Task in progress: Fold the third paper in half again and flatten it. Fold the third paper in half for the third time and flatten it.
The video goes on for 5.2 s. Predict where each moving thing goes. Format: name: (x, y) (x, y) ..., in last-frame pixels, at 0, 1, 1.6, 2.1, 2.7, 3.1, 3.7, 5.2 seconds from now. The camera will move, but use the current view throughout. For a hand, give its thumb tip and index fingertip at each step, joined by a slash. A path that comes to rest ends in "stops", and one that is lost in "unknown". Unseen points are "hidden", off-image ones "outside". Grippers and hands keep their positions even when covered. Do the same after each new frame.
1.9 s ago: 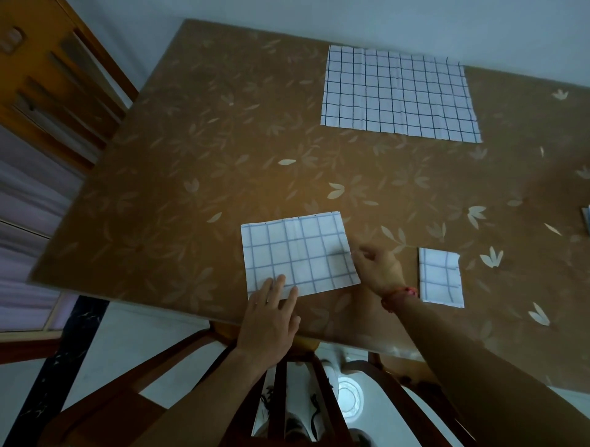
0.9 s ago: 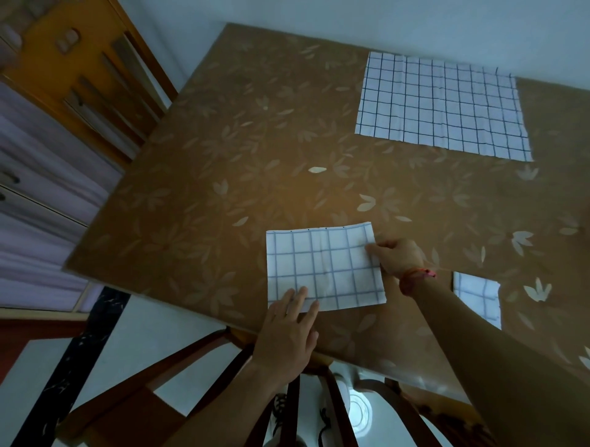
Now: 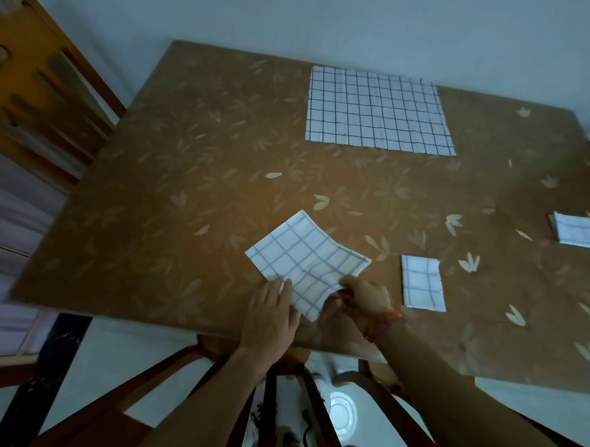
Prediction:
white grid-patterned paper: (307, 261) (290, 296) (290, 283) (290, 272) (290, 270) (287, 268) (289, 270) (292, 270)
left hand: (297, 319)/(288, 286) (244, 336)/(261, 313) (250, 311)/(256, 305) (254, 287)/(250, 266) (265, 297)/(268, 273) (271, 289)/(265, 265) (265, 284)/(259, 259) (267, 284)/(260, 258)
right hand: (338, 283)/(340, 287) (337, 322)/(330, 316) (329, 307)/(329, 300) (324, 278)/(328, 271) (325, 269)/(330, 265) (289, 280)/(292, 258) (272, 286)/(277, 259) (308, 251)/(302, 234)

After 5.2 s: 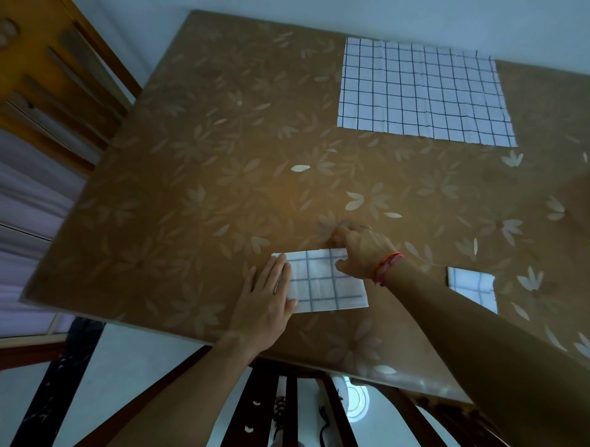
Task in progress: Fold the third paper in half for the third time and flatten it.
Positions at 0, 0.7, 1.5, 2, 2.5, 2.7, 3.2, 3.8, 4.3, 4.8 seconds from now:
white grid-patterned paper: (321, 280) (321, 281) (323, 299) (324, 316) (321, 301) (322, 298) (319, 292) (308, 293) (318, 288) (314, 292)
left hand: (293, 295)/(284, 264) (294, 295)/(287, 263) (296, 333)/(301, 310) (291, 340)/(299, 331) (296, 322)/(296, 319) (295, 312)/(291, 319) (290, 308)/(293, 282) stops
right hand: (340, 260)/(333, 239) (340, 255)/(344, 258) (350, 321)/(354, 321) (356, 339)/(351, 311) (359, 327)/(348, 317) (350, 310)/(349, 310) (342, 293)/(346, 294) (314, 289)/(315, 264) (296, 297)/(302, 270) (326, 299)/(338, 265)

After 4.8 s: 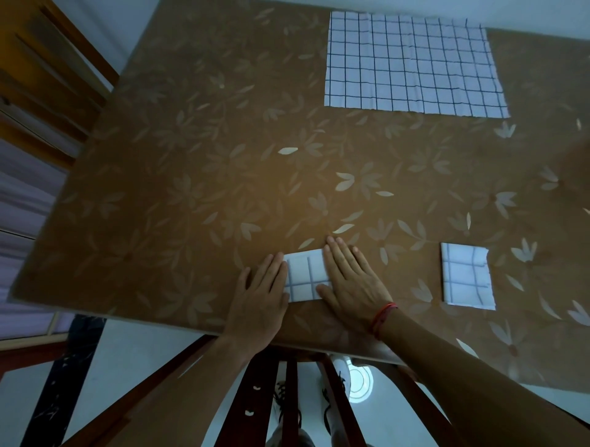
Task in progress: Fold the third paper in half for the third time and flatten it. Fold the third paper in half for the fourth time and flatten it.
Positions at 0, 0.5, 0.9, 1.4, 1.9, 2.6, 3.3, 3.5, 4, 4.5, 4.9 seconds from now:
white grid-patterned paper: (307, 275) (311, 275) (309, 278) (313, 293) (309, 286) (169, 347) outside outside (73, 286) (144, 251) (160, 238)
left hand: (284, 290)/(283, 265) (283, 284)/(287, 260) (286, 273)/(288, 259) (295, 279)/(306, 281) (284, 273)/(269, 249) (140, 362)/(132, 356) outside outside (36, 275)/(37, 272) (120, 242)/(119, 239) (139, 228)/(141, 228)
right hand: (319, 281)/(330, 247) (318, 278)/(326, 238) (322, 280)/(327, 239) (337, 290)/(358, 295) (337, 264)/(357, 284) (204, 314)/(211, 325) outside outside (119, 277)/(123, 288) (172, 248)/(179, 255) (182, 236)/(185, 239)

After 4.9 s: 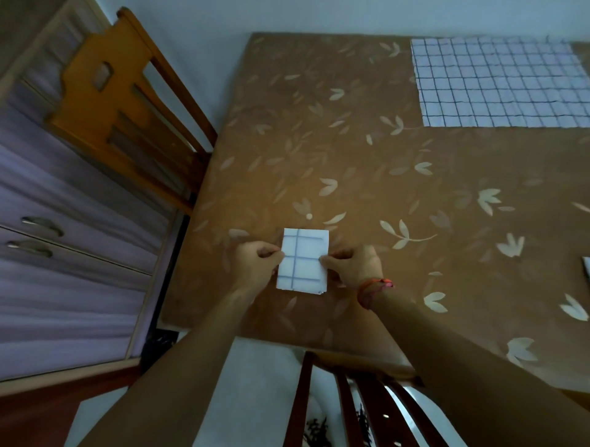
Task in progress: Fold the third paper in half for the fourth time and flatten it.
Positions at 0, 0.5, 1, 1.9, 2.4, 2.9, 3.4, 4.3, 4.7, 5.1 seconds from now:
left hand: (280, 253)/(280, 252) (279, 245)/(279, 245) (269, 236)/(275, 229) (281, 258)/(284, 237) (284, 290)/(282, 266) (268, 242)/(274, 239) (271, 246)/(278, 244) (276, 238)/(274, 229) (313, 237)/(309, 219) (404, 227)/(393, 202)
right hand: (322, 259)/(326, 262) (320, 250)/(323, 255) (324, 237)/(327, 226) (299, 262)/(313, 236) (297, 285)/(315, 251) (341, 228)/(325, 250) (339, 231)/(322, 252) (356, 230)/(349, 240) (425, 230)/(420, 223) (561, 227)/(552, 207)

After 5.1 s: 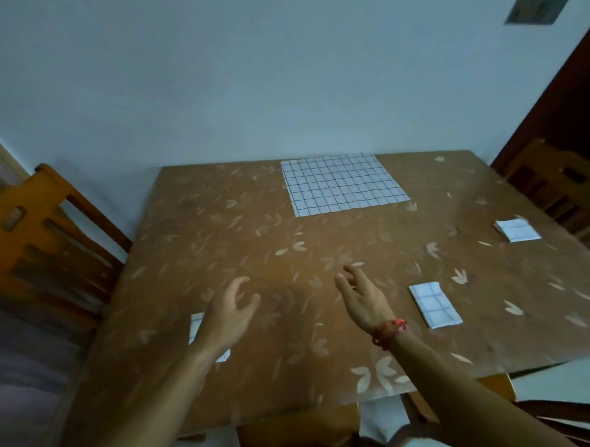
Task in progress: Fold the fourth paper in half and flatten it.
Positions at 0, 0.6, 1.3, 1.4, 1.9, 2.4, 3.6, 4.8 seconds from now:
white grid-patterned paper: (339, 183) (339, 183) (339, 183) (339, 183) (337, 187) (327, 199) (316, 278) (316, 333)
left hand: (257, 293)/(252, 277) (290, 252)/(284, 242) (307, 222)/(303, 214) (310, 222)/(306, 212) (307, 219)/(306, 224) (303, 225)/(305, 223) (250, 320)/(251, 323) (270, 291)/(275, 280)
right hand: (338, 272)/(342, 261) (346, 243)/(352, 233) (344, 221)/(351, 217) (332, 212)/(338, 203) (327, 219)/(331, 212) (327, 228)/(321, 220) (369, 317)/(370, 314) (379, 327)/(384, 332)

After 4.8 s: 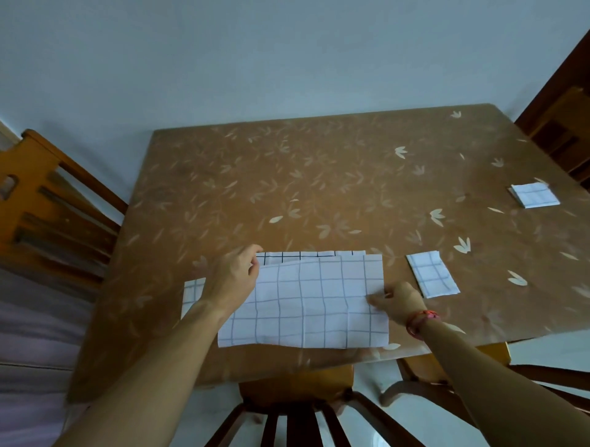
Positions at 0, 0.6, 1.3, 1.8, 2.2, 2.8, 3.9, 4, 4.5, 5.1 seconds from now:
left hand: (255, 262)/(260, 250) (273, 336)/(278, 322) (308, 358)/(307, 325) (312, 361)/(307, 328) (313, 361)/(304, 327) (276, 376)/(262, 350) (329, 343)/(321, 313) (328, 344)/(321, 316) stops
right hand: (369, 298)/(374, 302) (362, 284)/(368, 277) (377, 295)/(386, 275) (352, 305)/(356, 277) (310, 365)/(313, 338) (319, 374)/(326, 339) (370, 308)/(375, 296) (373, 296)/(377, 286) (374, 266)/(378, 275) (362, 272)/(368, 272)

